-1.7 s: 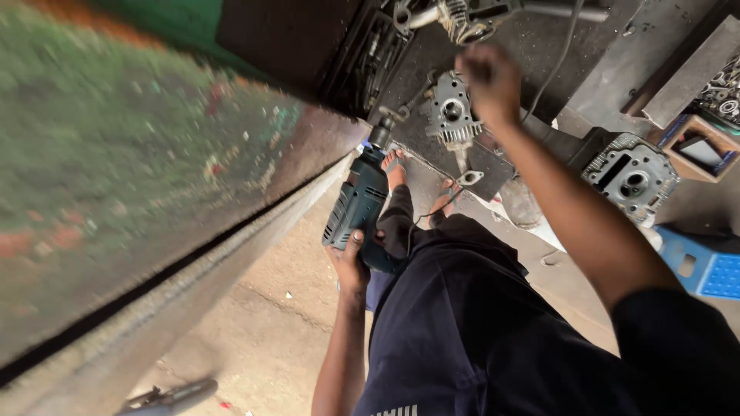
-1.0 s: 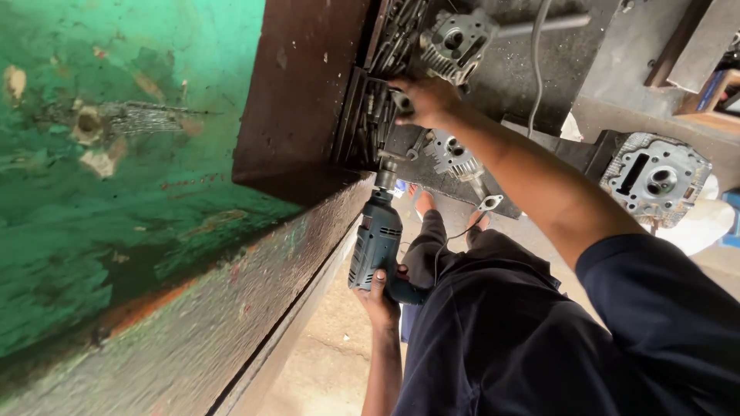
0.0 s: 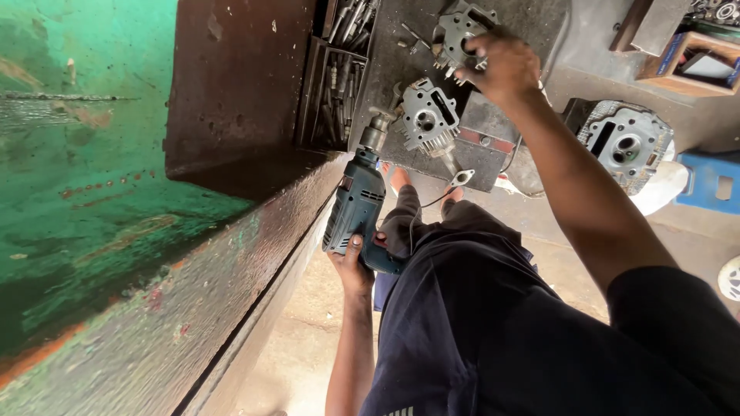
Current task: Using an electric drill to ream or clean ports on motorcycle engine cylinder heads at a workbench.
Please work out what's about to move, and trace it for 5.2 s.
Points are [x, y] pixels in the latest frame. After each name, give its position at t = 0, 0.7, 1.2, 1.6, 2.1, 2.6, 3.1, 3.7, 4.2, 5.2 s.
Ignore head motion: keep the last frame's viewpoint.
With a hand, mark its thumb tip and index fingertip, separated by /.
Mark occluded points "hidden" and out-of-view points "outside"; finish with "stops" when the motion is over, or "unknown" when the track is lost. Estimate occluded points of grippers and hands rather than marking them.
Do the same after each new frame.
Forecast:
teal electric drill: [357, 203] [357, 201] [363, 193] [360, 189] [407, 123] [442, 101] [447, 98] [448, 96] [448, 90] [445, 87]
round wire brush bit: [383, 114] [383, 114] [391, 106] [391, 99] [454, 40] hidden hidden hidden hidden hidden
left hand: [359, 236]/[357, 220] [359, 232]/[357, 218] [364, 226]/[362, 213] [359, 218]/[359, 207] [398, 164]/[411, 149] [443, 138]/[430, 131] [451, 130]/[433, 123] [449, 126]/[429, 121] [451, 127]/[424, 119] [453, 117]/[429, 110]
right hand: [462, 70]/[476, 51] [536, 23]/[532, 12] [484, 33]/[508, 29] [556, 6]/[548, 15] [500, 103]/[532, 104] [493, 93]/[523, 105] [489, 92]/[511, 99] [495, 84]/[517, 95] [493, 90]/[520, 99] [501, 83]/[518, 93]

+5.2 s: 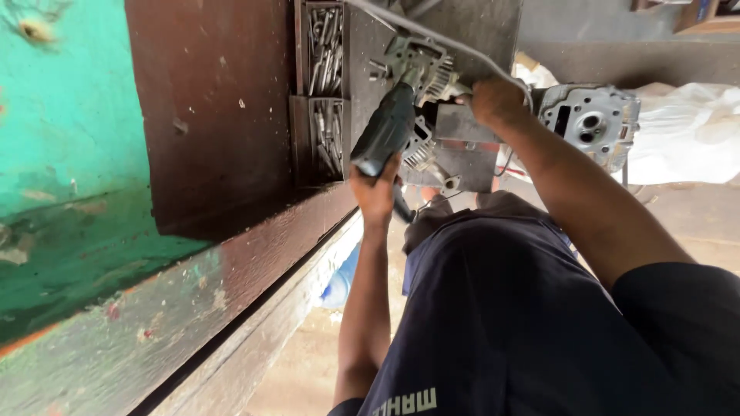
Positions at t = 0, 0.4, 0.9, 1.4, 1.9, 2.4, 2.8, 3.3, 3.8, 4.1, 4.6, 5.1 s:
teal electric drill: [386, 129] [387, 125] [382, 126] [388, 130] [387, 137] [361, 140] [390, 140] [363, 123] [367, 119] [371, 120] [371, 140] [368, 140]
finned cylinder head with intake pipe: [421, 67] [424, 68] [422, 68] [422, 65] [424, 63] [424, 66] [423, 64] [427, 64] [437, 68] [439, 71] [425, 69] [407, 74]
left hand: [398, 152]/[381, 150] [398, 150]/[379, 145] [392, 153]/[374, 142] [399, 158]/[382, 152] [393, 163]/[382, 157] [366, 175]/[363, 160] [389, 166]/[380, 162] [358, 140]/[361, 136] [361, 135]/[364, 134] [365, 132]/[368, 131] [368, 161]/[366, 158] [380, 162]/[364, 159]
right hand: [466, 97]/[488, 99] [461, 99]/[491, 99] [460, 101]/[489, 100] [460, 101]/[493, 104] [457, 102]/[489, 103] [458, 100]/[494, 102] [460, 101]/[492, 104] [470, 96]/[497, 85] [501, 71]/[507, 44] [499, 66]/[504, 37] [475, 108]/[495, 89] [417, 135]/[428, 137]

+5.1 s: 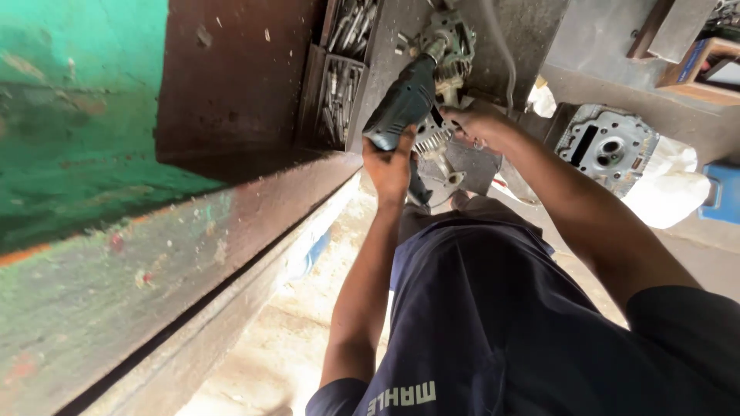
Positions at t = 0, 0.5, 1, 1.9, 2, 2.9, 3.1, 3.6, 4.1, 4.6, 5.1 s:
teal electric drill: [404, 103] [430, 98] [355, 131] [379, 111] [390, 98] [360, 145] [367, 152] [366, 175] [360, 193] stops
finned cylinder head with intake pipe: [447, 49] [443, 53] [446, 41] [440, 34] stops
round wire brush bit: hidden hidden [380, 26] [434, 37] [428, 38] [392, 46] [400, 55] [401, 89] [396, 111] [389, 108] [386, 108]
left hand: [412, 129]/[391, 123] [439, 134]/[408, 110] [346, 171]/[357, 148] [373, 139]/[367, 127] [384, 120]/[376, 115] [343, 184]/[367, 162] [349, 188]/[370, 168] [350, 208]/[367, 189] [346, 228]/[361, 207] [342, 225]/[357, 205] [341, 224]/[356, 204]
right hand: [442, 115]/[448, 121] [441, 107]/[445, 129] [488, 77]/[522, 65] [476, 95]/[501, 71] [475, 100]/[499, 76] [469, 98]/[469, 96] [416, 123]/[415, 118] [453, 21]/[448, 16] outside [455, 2]/outside [447, 28]/[448, 25]

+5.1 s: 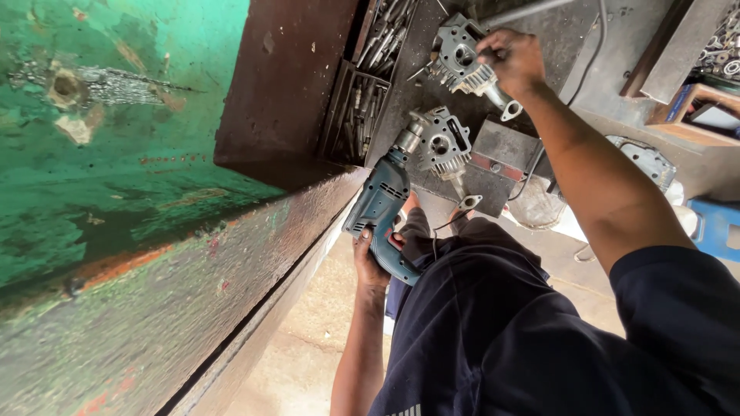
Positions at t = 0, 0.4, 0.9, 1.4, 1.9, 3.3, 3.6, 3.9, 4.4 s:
teal electric drill: [380, 199] [382, 198] [382, 199] [378, 202] [380, 198] [374, 173] [378, 174] [400, 146] [433, 132]
finned cylinder head with intake pipe: [443, 142] [443, 142] [443, 142] [443, 142] [443, 142] [543, 34] stops
round wire brush bit: [420, 119] [419, 119] [418, 121] [417, 125] [418, 122] [411, 86] [416, 85] [440, 58] [432, 113]
left hand: [367, 231]/[378, 212] [368, 229]/[377, 211] [367, 231]/[379, 214] [365, 236]/[376, 216] [364, 233]/[377, 215] [354, 208]/[383, 192] [357, 204]/[387, 190] [375, 182]/[407, 165] [438, 158]/[409, 119]
right hand: [479, 49]/[481, 45] [481, 46]/[468, 32] [474, 37]/[461, 44] [473, 34]/[459, 41] [466, 74]/[456, 80] [523, 59]/[518, 59] [535, 68]/[548, 68] [462, 125]/[464, 106] [423, 150]/[435, 117]

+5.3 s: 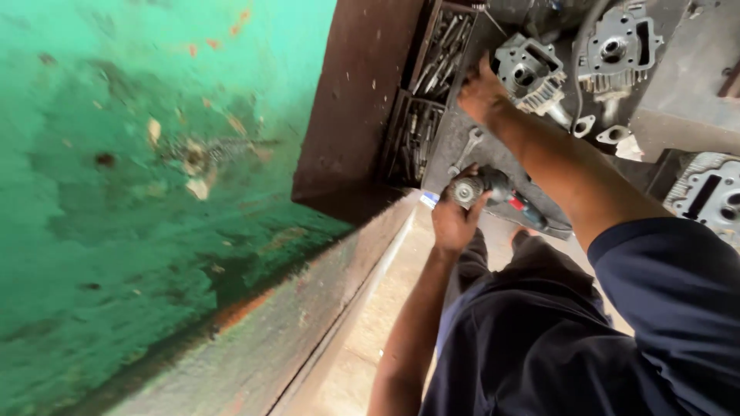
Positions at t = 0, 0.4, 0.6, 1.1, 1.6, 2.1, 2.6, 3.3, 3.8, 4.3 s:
teal electric drill: [480, 188] [479, 186] [480, 180] [481, 178] [494, 170] [491, 172] [491, 166] [487, 165] [490, 162] [487, 158]
round wire brush bit: [465, 192] [465, 187] [468, 179] [477, 166] [489, 155] [489, 158] [488, 149] [483, 151] [487, 150] [487, 146]
metal chuck key: [459, 101] [456, 100] [460, 94] [515, 169] [516, 188] [513, 202] [522, 188] [511, 170] [510, 161] hidden
left hand: [487, 191]/[472, 169] [490, 190]/[473, 167] [490, 184]/[474, 160] [493, 175]/[471, 156] [502, 173]/[480, 150] [500, 176]/[486, 151] [508, 168]/[472, 150] [501, 164]/[468, 148] [504, 160]/[468, 147] [499, 158]/[467, 140]
right hand: [485, 110]/[468, 90] [483, 100]/[462, 78] [462, 102]/[460, 81] [519, 173]/[514, 167] [520, 184]/[514, 185] [525, 202]/[521, 194] [522, 197]/[531, 182] [509, 170]/[504, 170] [512, 158]/[506, 162] [516, 124]/[502, 134]

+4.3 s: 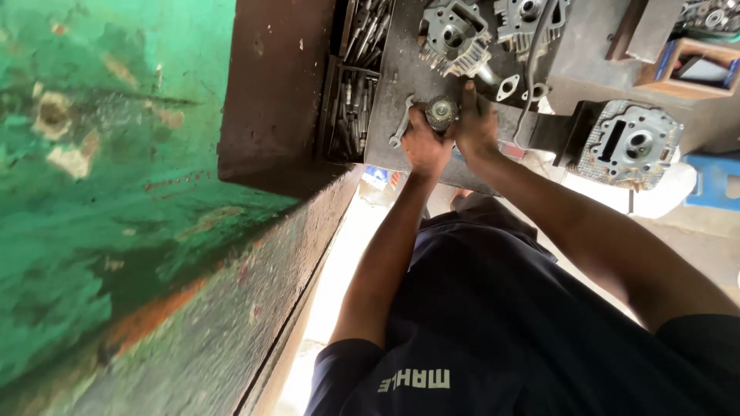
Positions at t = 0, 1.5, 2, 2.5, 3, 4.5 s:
teal electric drill: [443, 122] [451, 121] [449, 118] [450, 122] [448, 133] [437, 146]
round wire brush bit: [442, 110] [446, 103] [445, 107] [445, 114] [460, 85] hidden
metal chuck key: hidden [465, 118] [485, 182] stops
left hand: [454, 122]/[421, 104] [463, 122]/[433, 95] [452, 127]/[436, 104] [455, 127]/[438, 109] [465, 133]/[439, 107] [453, 152]/[433, 127]
right hand: [468, 83]/[455, 96] [480, 125]/[483, 97] [442, 128]/[452, 92] [441, 131]/[450, 96] [444, 98]/[461, 68] [441, 58]/[426, 23]

